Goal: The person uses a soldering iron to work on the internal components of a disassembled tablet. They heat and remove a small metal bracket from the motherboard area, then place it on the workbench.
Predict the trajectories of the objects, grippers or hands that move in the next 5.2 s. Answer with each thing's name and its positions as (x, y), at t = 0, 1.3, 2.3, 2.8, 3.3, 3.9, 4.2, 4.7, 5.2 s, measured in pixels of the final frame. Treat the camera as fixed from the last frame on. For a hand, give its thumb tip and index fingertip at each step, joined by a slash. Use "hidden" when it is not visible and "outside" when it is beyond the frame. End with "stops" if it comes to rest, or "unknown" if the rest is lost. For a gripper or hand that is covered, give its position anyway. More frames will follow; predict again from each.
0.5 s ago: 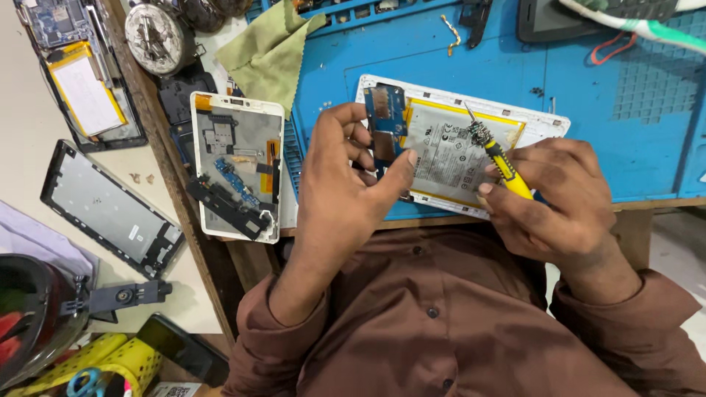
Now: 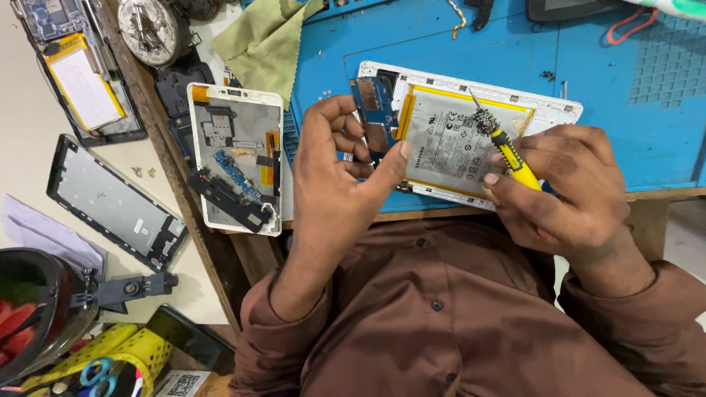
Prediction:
blue circuit board: (375, 121) (352, 137) (345, 140) (343, 141) (344, 141) (345, 139) (345, 138) (317, 149) (303, 157)
yellow screwdriver: (509, 152) (508, 147) (394, 149) (390, 160) (389, 174) (388, 174) (387, 172) (389, 163) (519, 133)
left hand: (407, 151)/(360, 108) (351, 162)/(349, 116) (339, 168)/(343, 123) (338, 167)/(338, 120) (342, 161)/(349, 128) (351, 164)/(343, 122) (350, 167)/(341, 124) (303, 164)/(317, 134) (284, 174)/(308, 144)
right hand: (494, 176)/(491, 179) (496, 171)/(494, 174) (399, 183)/(383, 163) (400, 190)/(395, 174) (404, 196)/(403, 183) (407, 202)/(404, 187) (414, 202)/(408, 183) (392, 185)/(391, 178) (491, 181)/(492, 168)

